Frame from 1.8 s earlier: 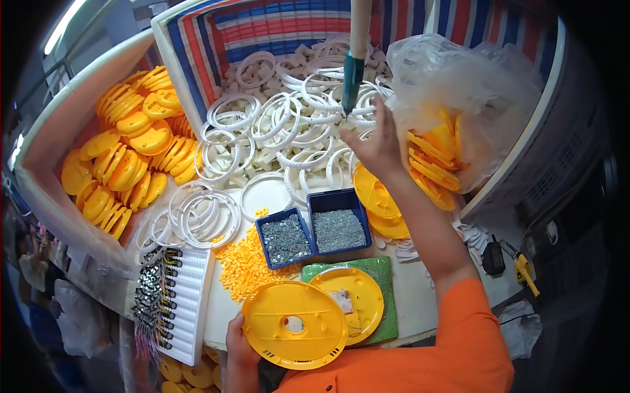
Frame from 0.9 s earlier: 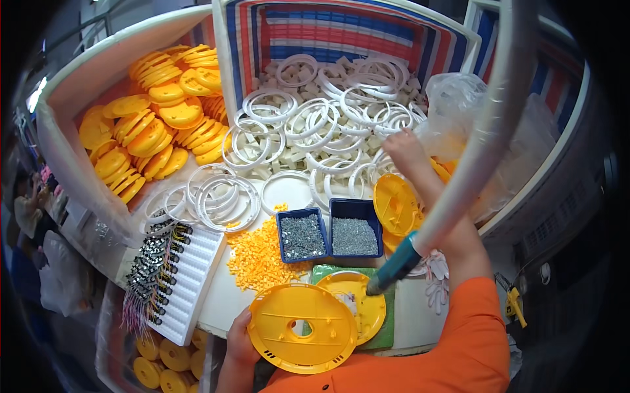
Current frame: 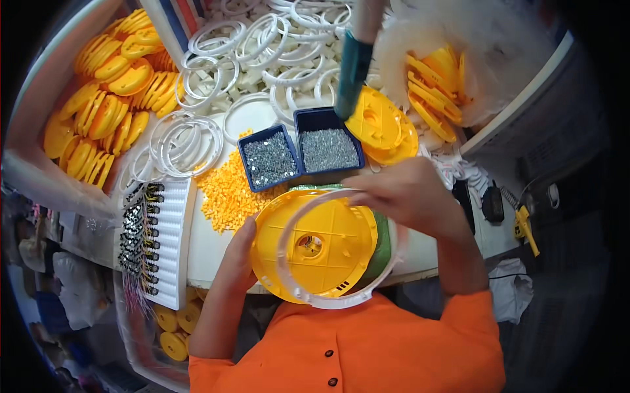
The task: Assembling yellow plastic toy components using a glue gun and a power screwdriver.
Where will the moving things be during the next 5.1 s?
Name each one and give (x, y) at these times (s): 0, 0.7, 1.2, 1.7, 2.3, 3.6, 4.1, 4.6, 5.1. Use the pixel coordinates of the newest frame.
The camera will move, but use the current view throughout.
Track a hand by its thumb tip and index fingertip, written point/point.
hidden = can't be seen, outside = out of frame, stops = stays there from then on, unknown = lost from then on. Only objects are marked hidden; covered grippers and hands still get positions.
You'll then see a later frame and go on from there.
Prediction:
yellow toy cover with center hole: (312, 246) (243, 225) (290, 256) (287, 255) (286, 252) (356, 236) (348, 230) (339, 234) (343, 238)
yellow toy base with battery compartment: (339, 235) (339, 235) (339, 235) (339, 235) (339, 235) (339, 235) (311, 243) hidden hidden
white plastic ring: (341, 248) (265, 230) (286, 256) (290, 259) (287, 254) (347, 249) hidden hidden hidden
left hand: (253, 220)/(280, 211) (178, 254)/(201, 225) (215, 250)/(245, 230) unknown
right hand: (362, 201)/(360, 180) (317, 209)/(314, 201) (318, 214)/(311, 197) (321, 218)/(314, 201) (327, 233)/(318, 208) (366, 253)/(351, 243) (356, 242)/(353, 220) (348, 245)/(340, 227) (355, 254)/(352, 233)

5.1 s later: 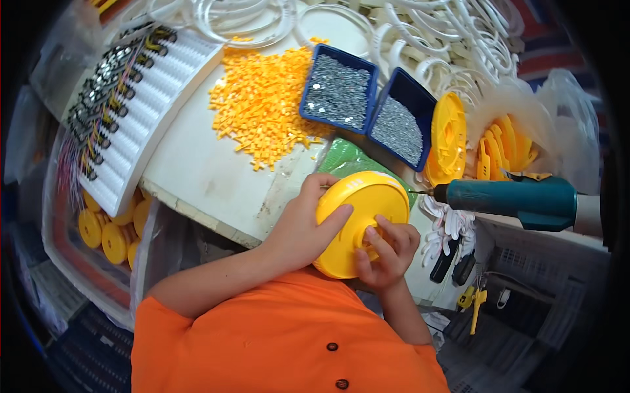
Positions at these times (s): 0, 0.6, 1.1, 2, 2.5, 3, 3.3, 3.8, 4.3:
yellow toy cover with center hole: (364, 226) (372, 252) hidden hidden hidden hidden hidden hidden hidden
yellow toy base with battery compartment: hidden (384, 214) (354, 210) (372, 286) (345, 277) (360, 212) stops
left hand: (347, 214)/(339, 184) (344, 251)/(351, 187) (304, 234)/(327, 228) (336, 319)/(353, 285) (310, 296)/(312, 257) (305, 238)/(325, 234) (304, 241)/(326, 237) (314, 247)/(331, 241) (380, 118)/(385, 111)
right hand: (360, 246)/(375, 227) (425, 268)/(410, 213) (368, 258)/(370, 254) (408, 303)/(399, 276) (372, 208)/(375, 204) (398, 220)/(399, 217) (396, 221)/(397, 219) (381, 227)/(387, 221) (382, 220)/(409, 195)

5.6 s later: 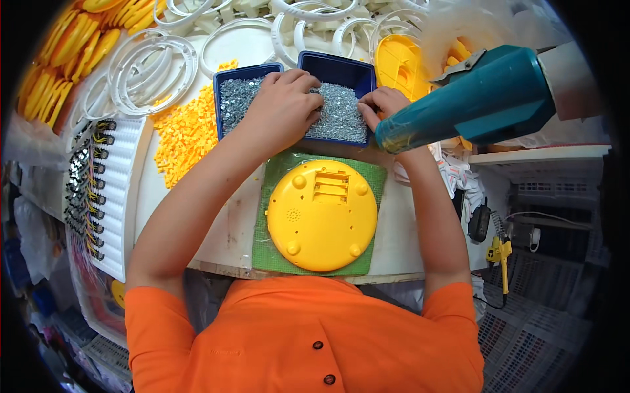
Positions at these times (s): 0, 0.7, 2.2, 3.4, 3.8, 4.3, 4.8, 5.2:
teal power screwdriver: (472, 100) (472, 100) (472, 100) (472, 100) (472, 100) (472, 100) (472, 100) (431, 80)
left hand: (320, 115)/(320, 106) (314, 136)/(310, 131) (299, 139)/(303, 132) (307, 109)/(310, 98) (315, 100)/(309, 92) (307, 149)/(305, 142) (279, 258)/(293, 251) (284, 260)/(300, 250)
right hand: (360, 111)/(363, 107) (365, 180)/(362, 171) (385, 196)/(384, 192) (357, 126)/(359, 119) (370, 246)/(372, 236) (351, 263)/(349, 258) (379, 236)/(387, 219) (509, 151)/(430, 81)

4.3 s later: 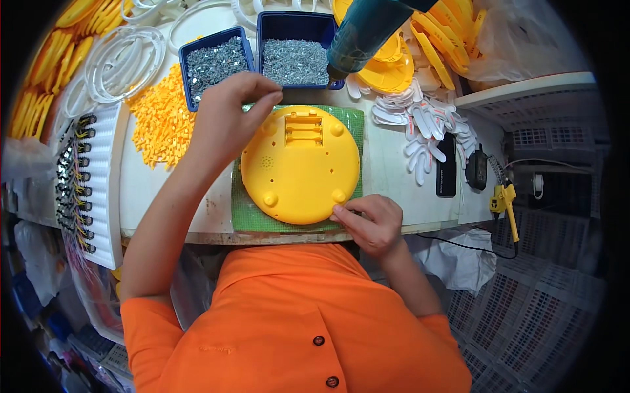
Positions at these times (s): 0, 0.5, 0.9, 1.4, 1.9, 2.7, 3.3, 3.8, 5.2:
teal power screwdriver: (374, 25) (374, 25) (395, 18) (440, 138) (413, 148) (365, 192) (365, 102) (346, 106) (372, 88)
yellow toy base with battery compartment: (300, 165) (300, 165) (300, 165) (304, 174) (308, 178) (308, 197) (296, 174) (293, 172) (305, 174)
left hand: (275, 95)/(273, 90) (261, 216)/(274, 205) (267, 218)/(281, 204) (334, 135)/(325, 115) (331, 139)/(322, 120) (348, 138)/(329, 122) (274, 168)/(247, 136) (276, 166)/(245, 133) (298, 136)/(284, 104)
right hand: (342, 217)/(337, 209) (365, 176)/(369, 154) (475, 29)/outside (482, 161)/(382, 81) (443, 160)/(348, 110) (352, 193)/(250, 153) (344, 100)/(215, 92) (287, 113)/(203, 96) (367, 66)/(270, 61)

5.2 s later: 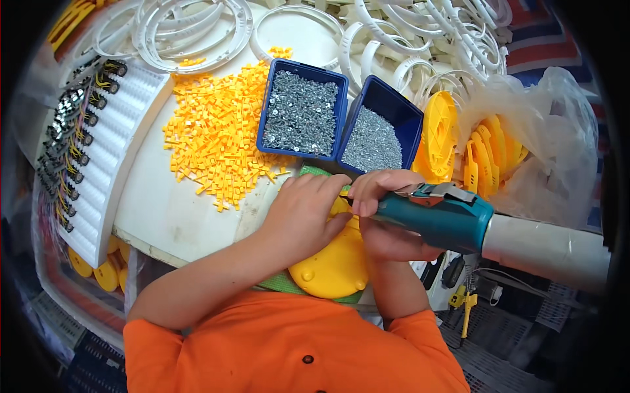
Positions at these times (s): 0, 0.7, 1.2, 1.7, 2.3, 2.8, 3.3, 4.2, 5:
teal power screwdriver: (429, 216) (452, 229) (460, 293) (443, 287) (413, 339) (428, 347) (371, 356) (502, 233) (502, 233)
yellow toy cover with center hole: hidden hidden hidden hidden hidden hidden hidden (385, 287) outside
yellow toy base with battery compartment: (333, 251) (331, 257) (324, 229) (324, 235) (334, 231) (336, 243) (337, 239) (374, 247) (291, 365)
left hand: (343, 217)/(345, 183) (373, 235)/(366, 207) (368, 275)/(373, 250) (364, 274)/(375, 245) (334, 280)/(351, 259) (303, 285)/(334, 256) (299, 265)/(325, 255) (339, 284)/(346, 232) (251, 372)/(240, 331)
right hand: (456, 235)/(385, 173) (467, 251)/(435, 196) (466, 312)/(449, 255) (449, 308)/(434, 251) (414, 347)/(391, 299) (431, 362)/(402, 293) (354, 354)/(326, 314) (396, 289)/(411, 244) (381, 293)/(350, 265)

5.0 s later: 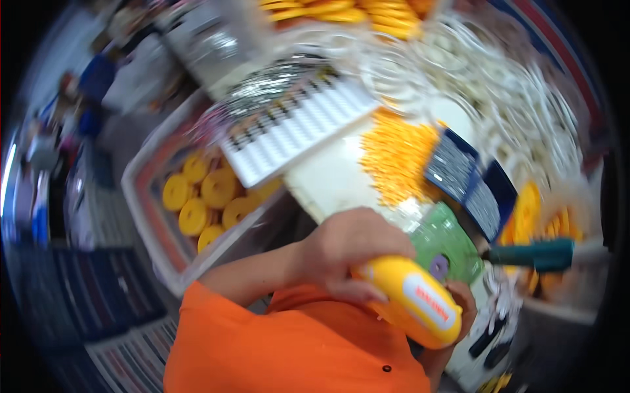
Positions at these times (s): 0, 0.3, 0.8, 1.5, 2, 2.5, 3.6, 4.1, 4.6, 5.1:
yellow toy cover with center hole: (399, 307) (181, 167) (203, 212) (229, 214) hidden hidden hidden hidden hidden hidden
yellow toy base with battery compartment: hidden hidden hidden hidden hidden (395, 22) (430, 270) (444, 272) (459, 264) (459, 264)
small white gearbox: hidden hidden hidden hidden hidden hidden hidden (435, 80) (424, 279) (433, 269)
left hand: (379, 300)/(400, 252) (148, 191)/(156, 178) (210, 213)/(202, 212) (209, 191)/(209, 187) (324, 35)/(333, 32) (387, 27)/(385, 25) (444, 85)/(443, 81) (436, 76)/(434, 73) (419, 276)/(437, 268) (416, 286)/(444, 247)
right hand: (462, 307)/(443, 286) (414, 269)/(406, 262) (373, 257)/(372, 251) (375, 262)/(372, 255) (408, 257)/(406, 255) (402, 260)/(399, 258) (446, 294)/(460, 285) (462, 287)/(470, 281) (424, 281)/(434, 269) (435, 278)/(440, 274)

